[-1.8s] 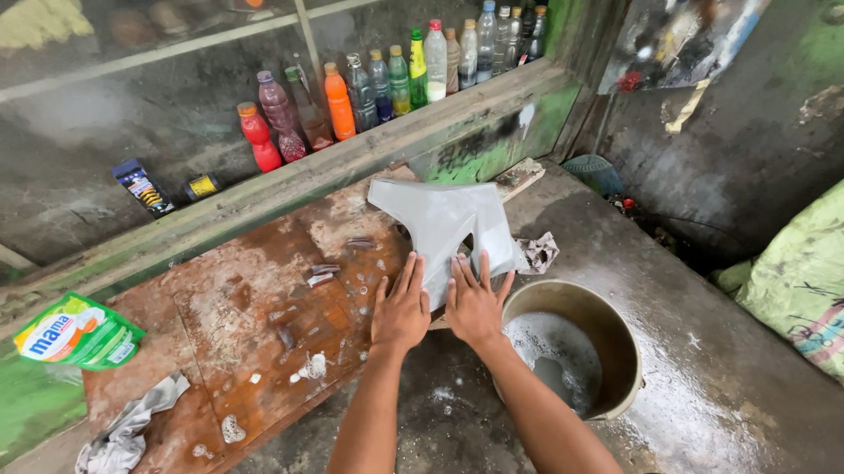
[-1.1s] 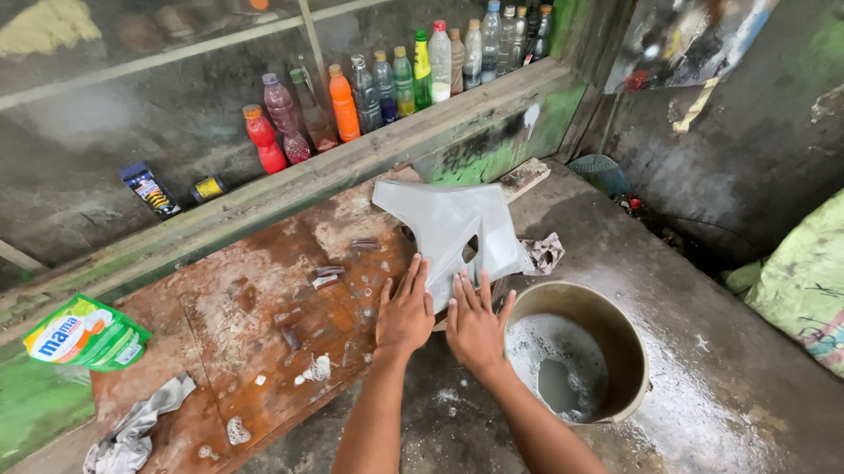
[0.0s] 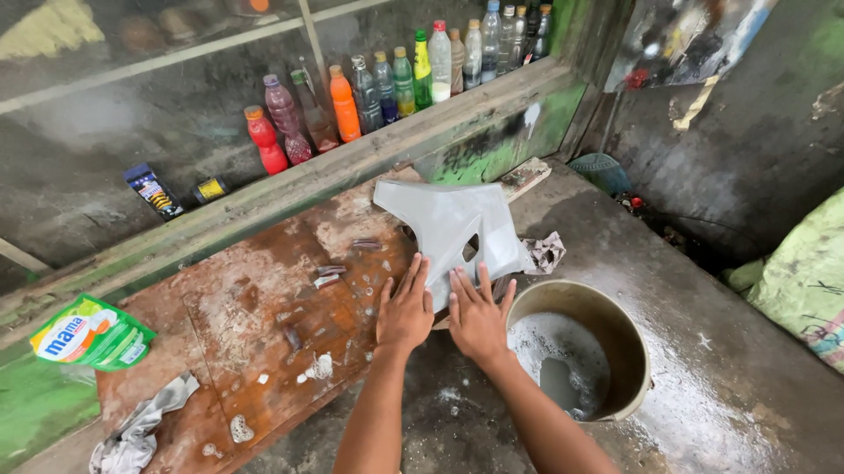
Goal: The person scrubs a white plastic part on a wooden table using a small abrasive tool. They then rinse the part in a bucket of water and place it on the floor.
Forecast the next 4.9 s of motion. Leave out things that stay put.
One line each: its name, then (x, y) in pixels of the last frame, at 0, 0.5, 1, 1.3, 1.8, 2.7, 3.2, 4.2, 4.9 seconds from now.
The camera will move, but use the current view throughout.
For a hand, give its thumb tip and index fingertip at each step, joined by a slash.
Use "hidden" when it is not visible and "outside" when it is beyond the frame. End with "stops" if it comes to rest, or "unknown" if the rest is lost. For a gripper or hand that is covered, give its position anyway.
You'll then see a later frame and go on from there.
right hand: (454, 297)/(452, 272) (456, 290)/(454, 265) (458, 289)/(459, 264) (453, 306)/(455, 280) (452, 307)/(456, 282) (447, 314)/(447, 286) (451, 313)/(454, 285) (453, 300)/(464, 278) (458, 281)/(466, 261)

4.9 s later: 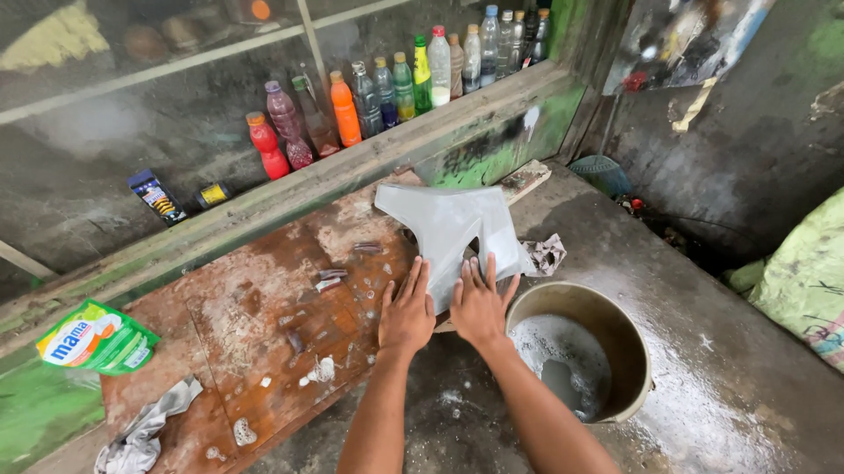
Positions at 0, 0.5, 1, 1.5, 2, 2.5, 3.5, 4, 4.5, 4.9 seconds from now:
right hand: (460, 283)/(468, 264) (460, 277)/(468, 259) (462, 284)/(468, 264) (462, 288)/(468, 268) (461, 289)/(467, 268) (460, 289)/(466, 270) (461, 282)/(467, 262) (461, 290)/(468, 267) (459, 297)/(467, 275) (458, 310)/(467, 285)

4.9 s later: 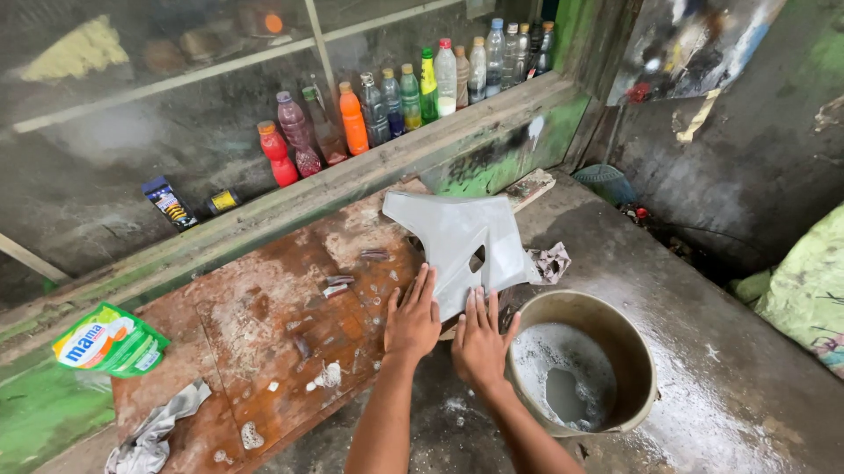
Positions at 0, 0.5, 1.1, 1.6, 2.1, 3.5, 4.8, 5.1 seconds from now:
right hand: (464, 318)/(472, 293) (460, 319)/(470, 293) (463, 314)/(474, 289) (463, 315)/(473, 292) (463, 309)/(473, 288) (467, 289)/(476, 268) (462, 314)/(476, 289) (464, 289)/(473, 268)

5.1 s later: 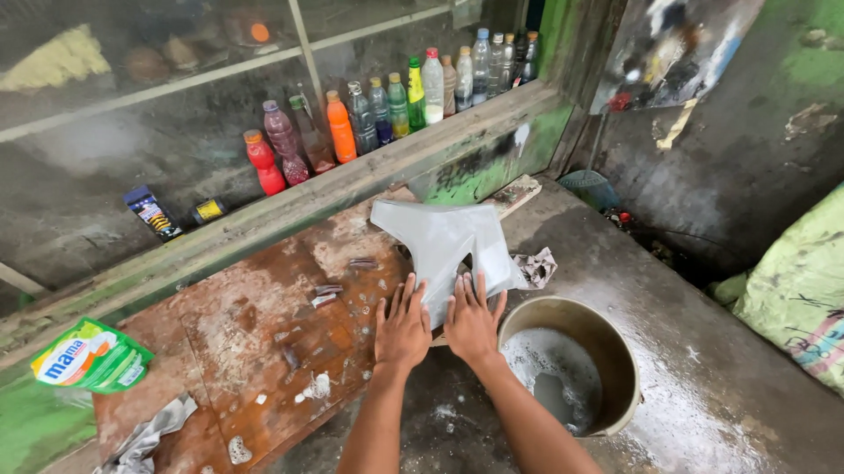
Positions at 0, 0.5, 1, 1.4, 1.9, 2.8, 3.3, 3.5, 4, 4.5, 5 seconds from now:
right hand: (452, 298)/(460, 277) (452, 297)/(461, 277) (452, 300)/(461, 279) (450, 322)/(463, 299) (452, 321)/(460, 299) (455, 312)/(460, 290) (451, 310)/(460, 287) (446, 328)/(455, 301) stops

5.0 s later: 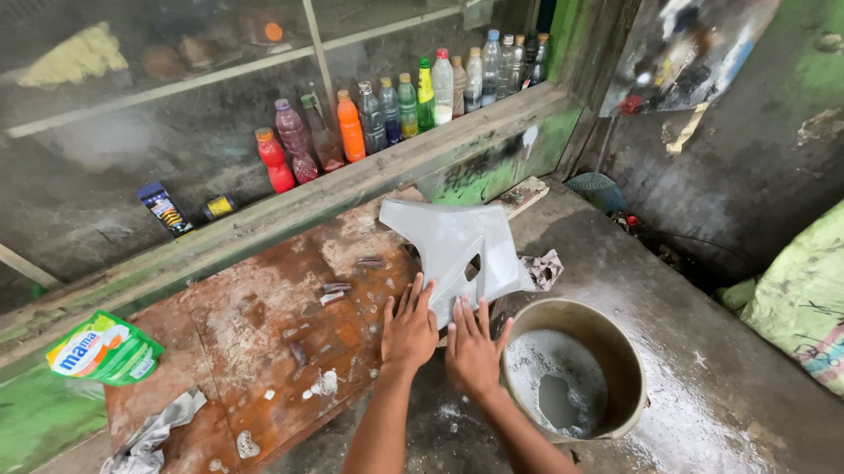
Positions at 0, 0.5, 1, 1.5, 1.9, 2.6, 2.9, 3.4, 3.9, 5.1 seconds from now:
small dark piece of sandpaper: hidden hidden hidden hidden hidden hidden hidden (486, 312) (509, 313) (498, 310)
left hand: (428, 311)/(431, 283) (427, 312)/(430, 284) (428, 313)/(430, 285) (427, 312)/(430, 284) (428, 312)/(431, 285) (428, 315)/(430, 286) (428, 313)/(430, 285) (432, 314)/(430, 287) (447, 325)/(452, 302) (480, 347)/(469, 297)
right hand: (452, 325)/(456, 302) (455, 317)/(460, 293) (458, 311)/(465, 288) (458, 303)/(468, 282) (458, 295)/(466, 278) (454, 305)/(467, 284) (455, 310)/(465, 290) (462, 328)/(469, 307) (501, 311)/(498, 279) (490, 308)/(498, 279)

